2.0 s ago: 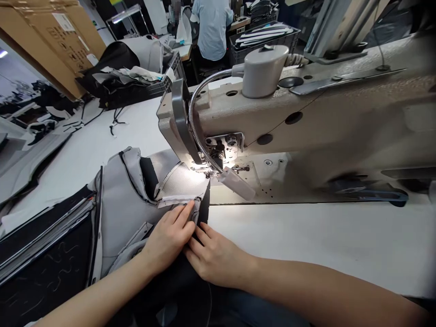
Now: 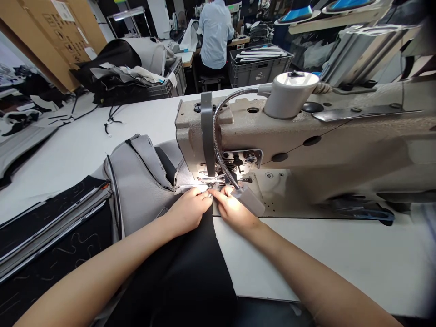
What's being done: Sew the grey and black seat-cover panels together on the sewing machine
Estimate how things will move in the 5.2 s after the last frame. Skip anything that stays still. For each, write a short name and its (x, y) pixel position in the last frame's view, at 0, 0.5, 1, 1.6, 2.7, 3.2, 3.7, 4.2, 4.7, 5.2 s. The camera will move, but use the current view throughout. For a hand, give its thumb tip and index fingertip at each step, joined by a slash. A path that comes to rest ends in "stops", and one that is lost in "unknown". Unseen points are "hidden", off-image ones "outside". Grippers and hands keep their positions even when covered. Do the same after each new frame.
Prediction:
grey and black seat cover: (123, 232) (123, 227) (122, 229) (124, 226) (123, 232) (124, 230) (121, 231) (124, 224) (128, 216) (131, 214)
left hand: (198, 208)/(208, 205) (195, 210)/(206, 205) (195, 208)/(209, 196) (198, 206)/(206, 206) (190, 214)/(197, 207) (194, 214)/(205, 200) (192, 216)/(204, 198) (190, 206)/(206, 195) (196, 215)/(207, 197) (197, 217)/(207, 197)
right hand: (222, 198)/(210, 192) (221, 199)/(211, 191) (218, 197)/(210, 189) (223, 203)/(217, 203) (222, 255)/(202, 235) (205, 249)/(195, 245) (214, 260)/(189, 248) (211, 250)/(195, 247) (228, 251)/(203, 240) (220, 262)/(199, 247)

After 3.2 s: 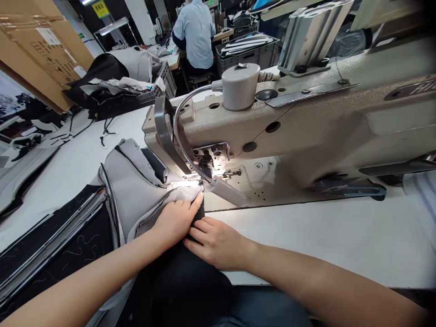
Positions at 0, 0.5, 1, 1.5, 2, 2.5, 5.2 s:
grey and black seat cover: (119, 234) (117, 235) (119, 229) (122, 221) (124, 218) (125, 215) (124, 219)
left hand: (188, 212)/(198, 197) (185, 214)/(196, 196) (182, 205)/(198, 193) (188, 213)/(199, 195) (189, 215)/(199, 195) (192, 214)/(201, 200) (196, 216)/(201, 195)
right hand: (198, 244)/(189, 241) (208, 254)/(183, 245) (204, 244)/(190, 244) (222, 244)/(197, 236) (213, 255)/(192, 243) (194, 246)/(185, 237) (180, 293)/(178, 302)

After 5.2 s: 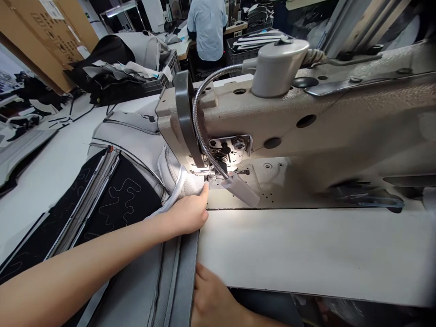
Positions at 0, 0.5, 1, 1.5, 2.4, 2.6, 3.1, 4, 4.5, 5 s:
grey and black seat cover: (123, 211) (123, 220) (125, 219) (117, 237) (116, 231) (116, 224) (112, 209) (109, 184) stops
left hand: (199, 213)/(205, 191) (201, 215)/(205, 189) (208, 205)/(207, 199) outside/(178, 290) (162, 288)/(194, 255) (163, 270)/(193, 242) (169, 226)/(197, 214) (193, 194)/(201, 195) unknown
right hand: (178, 292)/(175, 301) (198, 284)/(192, 277) unknown

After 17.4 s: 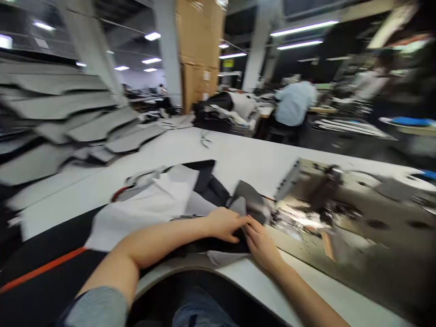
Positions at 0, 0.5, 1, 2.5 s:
grey and black seat cover: (181, 209) (201, 201) (216, 201) (217, 200)
left hand: (241, 244)/(250, 224) (254, 234)/(265, 225) (258, 234)/(277, 227) (267, 239)/(280, 227)
right hand: (251, 237)/(239, 224) (256, 243)/(255, 245) (271, 250)/(262, 244) (272, 252)/(270, 257)

